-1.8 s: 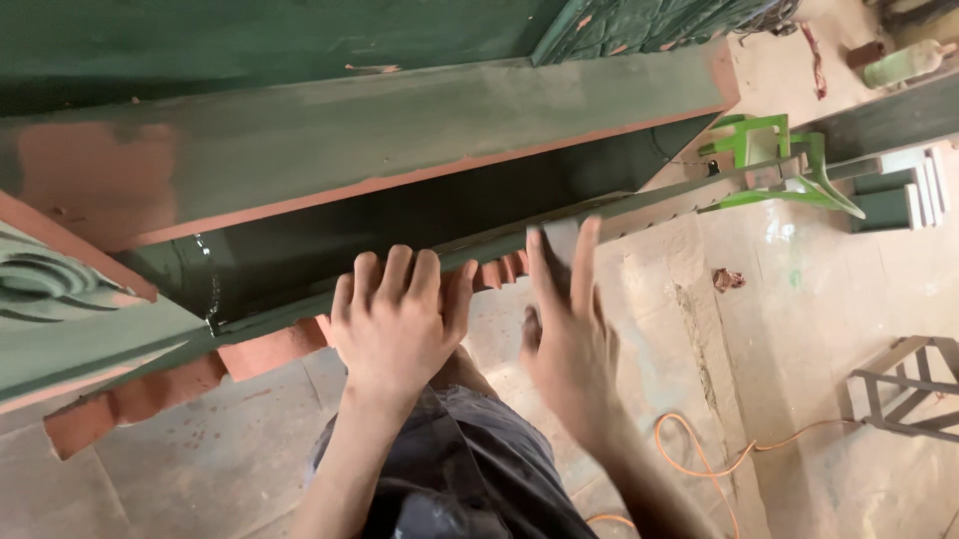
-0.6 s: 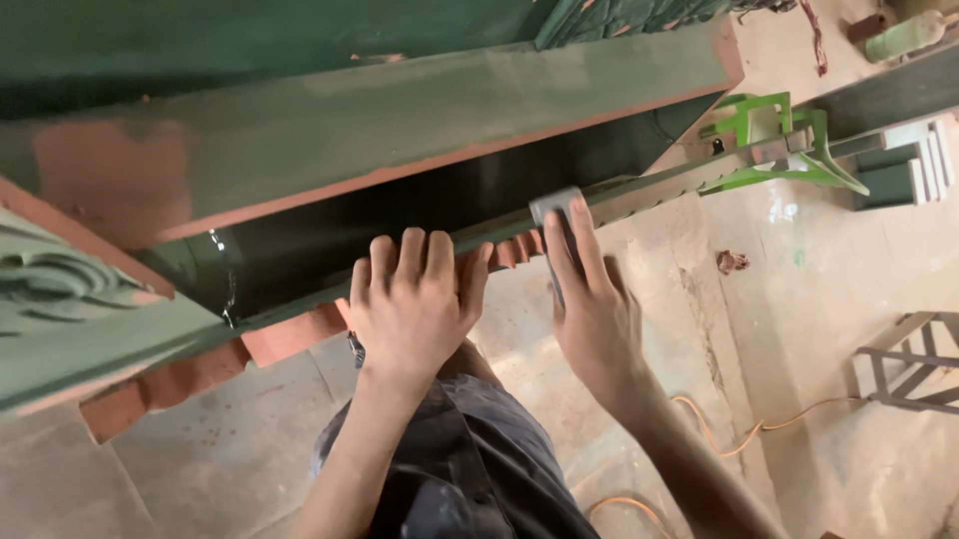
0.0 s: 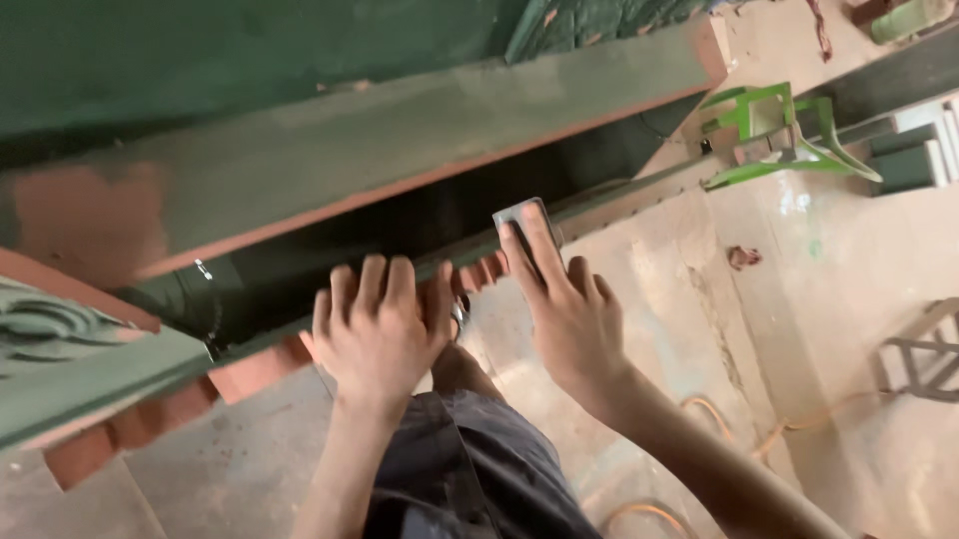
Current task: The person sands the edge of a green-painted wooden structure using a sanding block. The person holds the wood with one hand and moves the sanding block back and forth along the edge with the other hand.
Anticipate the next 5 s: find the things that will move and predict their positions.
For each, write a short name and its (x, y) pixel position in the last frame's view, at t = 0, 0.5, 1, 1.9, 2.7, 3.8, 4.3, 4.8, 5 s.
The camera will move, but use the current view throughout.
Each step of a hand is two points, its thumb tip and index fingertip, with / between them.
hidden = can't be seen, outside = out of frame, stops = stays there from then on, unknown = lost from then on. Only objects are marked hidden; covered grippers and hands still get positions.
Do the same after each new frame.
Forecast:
grey sanding block: (527, 240) (515, 218) (527, 222) (514, 246) (510, 213) (512, 218) (498, 236) (500, 235) (495, 228)
left hand: (438, 259)/(401, 291) (432, 256)/(399, 290) (435, 260)/(403, 297) (416, 271)/(395, 316) (414, 244)/(374, 268) (413, 240)/(376, 268) (396, 241)/(367, 266) (410, 244)/(377, 275) (415, 244)/(380, 270)
right hand: (544, 284)/(504, 222) (535, 275)/(503, 217) (528, 273)/(503, 214) (531, 287)/(504, 235) (538, 277)/(503, 215) (528, 263)/(494, 214) (509, 265)/(501, 209) (516, 256)/(521, 197) (512, 247)/(507, 196)

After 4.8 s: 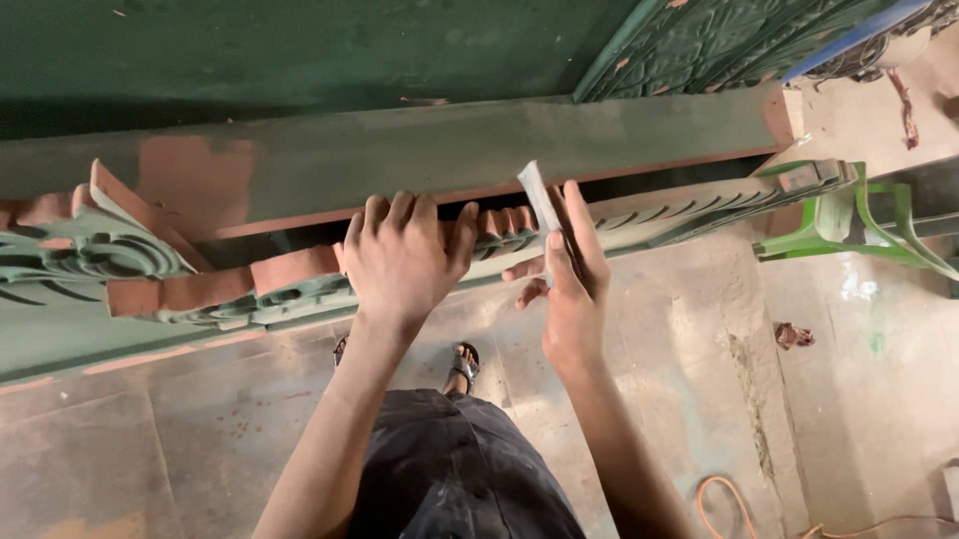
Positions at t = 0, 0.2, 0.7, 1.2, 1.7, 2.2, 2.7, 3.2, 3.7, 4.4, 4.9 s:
grey sanding block: (545, 213) (542, 208) (542, 197) (527, 198) (539, 231) (577, 307) (560, 250) (528, 215) (524, 241) (520, 247) (530, 215)
left hand: (464, 204)/(428, 227) (468, 205)/(432, 223) (471, 205)/(435, 221) (474, 219)/(438, 245) (473, 221)/(445, 242) (481, 228)/(443, 257) (478, 231)/(443, 262) (480, 230)/(446, 260) (479, 225)/(448, 251) (478, 226)/(447, 244) (480, 219)/(445, 243)
right hand: (557, 232)/(572, 184) (554, 225)/(558, 183) (559, 226)/(549, 191) (539, 236)/(543, 196) (547, 243)/(541, 199) (618, 322)/(582, 288) (582, 272)/(589, 227) (534, 254)/(544, 205) (511, 279)/(530, 222) (542, 277)/(533, 237) (569, 241)/(540, 203)

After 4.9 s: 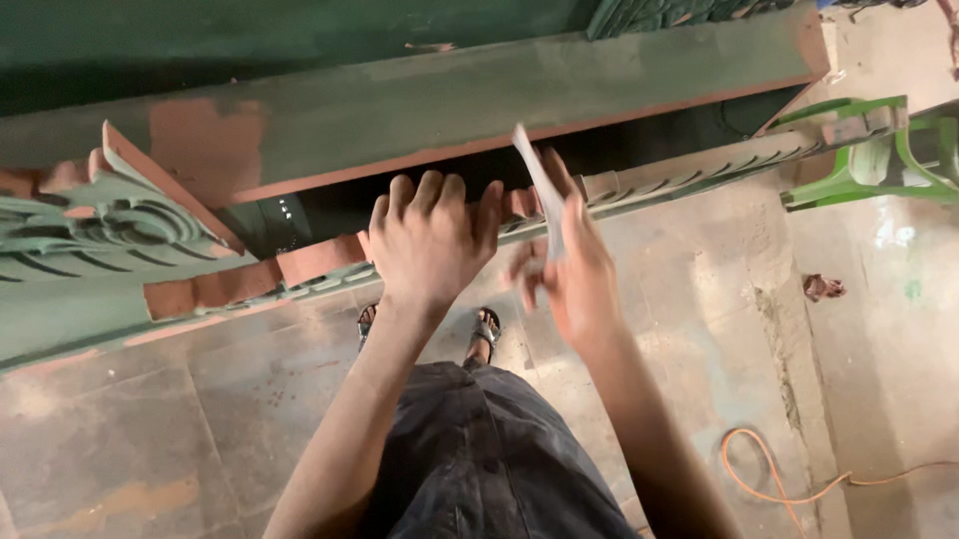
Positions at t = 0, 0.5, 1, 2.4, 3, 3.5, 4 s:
grey sanding block: (541, 180) (525, 178) (618, 270) (542, 174) (559, 217) (556, 193) (522, 189)
right hand: (582, 205)/(551, 166) (531, 217)/(543, 161) (646, 302)/(641, 248) (543, 190)/(568, 211) (560, 242)/(569, 253) (552, 219)/(558, 214) (531, 263)/(533, 184)

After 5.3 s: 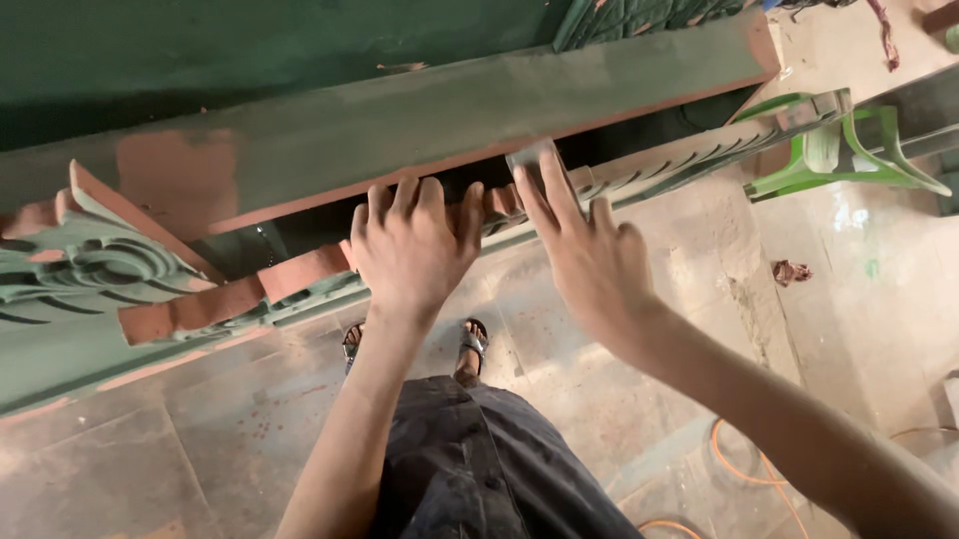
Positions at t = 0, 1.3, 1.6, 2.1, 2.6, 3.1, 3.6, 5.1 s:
grey sanding block: (539, 177) (540, 162) (539, 148) (537, 157) (535, 149) (645, 190) (522, 165) (522, 207)
left hand: (469, 182)/(431, 204) (467, 183)/(430, 204) (469, 178)/(433, 198) (469, 177)/(434, 190) (466, 176)/(429, 208) (464, 170)/(425, 201) (466, 183)/(429, 207) (473, 204)/(438, 228)
right hand: (575, 225)/(522, 163) (551, 219)/(523, 166) (562, 202)/(524, 157) (558, 210)/(531, 159) (536, 196)/(521, 159) (668, 247)/(622, 193) (517, 221)/(522, 164) (518, 264)/(513, 206)

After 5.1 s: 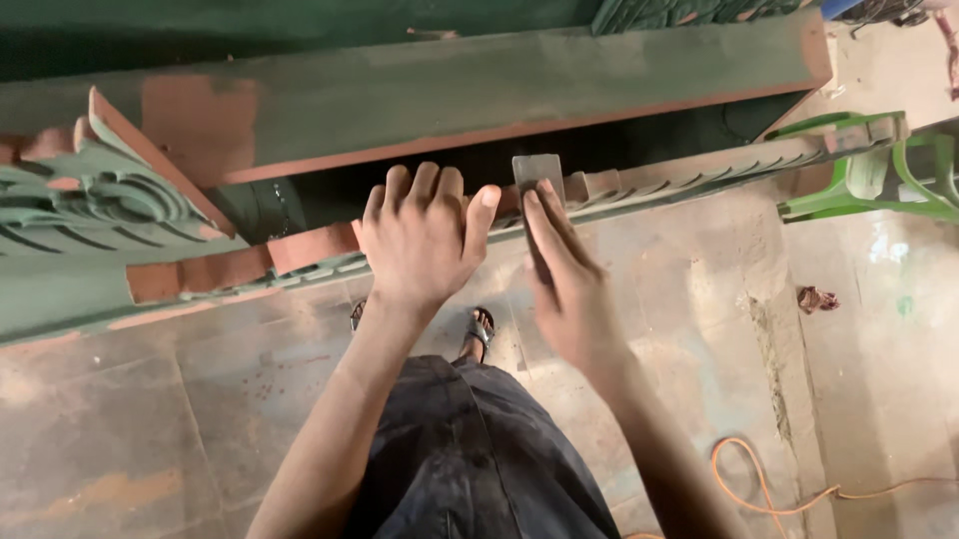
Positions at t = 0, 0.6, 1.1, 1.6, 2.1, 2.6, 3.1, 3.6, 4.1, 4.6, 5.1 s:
grey sanding block: (539, 195) (540, 146) (547, 147) (538, 129) (527, 104) (569, 204) (520, 118) (521, 135) (521, 159) (582, 265) (523, 173)
left hand: (490, 185)/(451, 206) (483, 166)/(442, 177) (487, 164)/(449, 188) (486, 158)/(447, 185) (480, 145)/(446, 154) (474, 150)/(439, 183) (469, 149)/(440, 169) (460, 151)/(441, 164) (456, 159)/(438, 178) (453, 159)/(431, 191) (454, 148)/(432, 169)
right hand: (528, 254)/(531, 193) (572, 234)/(529, 162) (528, 210)/(542, 152) (536, 149)/(566, 160) (528, 142)/(547, 140) (562, 213)/(587, 219) (520, 149)/(539, 165) (515, 155)/(536, 150) (515, 166)/(536, 174) (562, 269)/(586, 298) (512, 187)/(532, 186)

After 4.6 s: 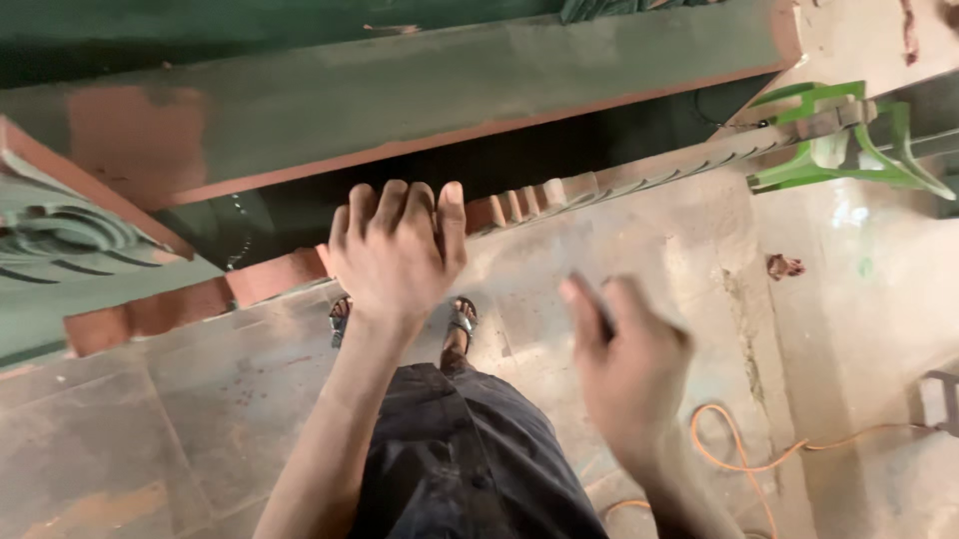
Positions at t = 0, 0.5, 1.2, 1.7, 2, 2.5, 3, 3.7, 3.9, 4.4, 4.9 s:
grey sanding block: (584, 284) (519, 194) (498, 144) (562, 229) (508, 149) (535, 262) (512, 150) (535, 191) (563, 180) (508, 194) (492, 215)
left hand: (445, 183)/(423, 216) (446, 175)/(424, 195) (444, 178)/(422, 206) (447, 174)/(423, 214) (445, 173)/(420, 207) (456, 165)/(421, 209) (451, 168)/(419, 188) (446, 160)/(414, 181) (429, 164)/(404, 191) (432, 175)/(409, 201) (435, 173)/(409, 209)
right hand: (565, 289)/(591, 318) (508, 209)/(529, 206) (494, 164)/(518, 180) (551, 253)/(567, 271) (503, 185)/(524, 202) (528, 268)/(548, 281) (506, 172)/(527, 192) (523, 213)/(547, 225) (552, 199)/(586, 218) (527, 248)/(506, 186) (519, 296)/(498, 228)

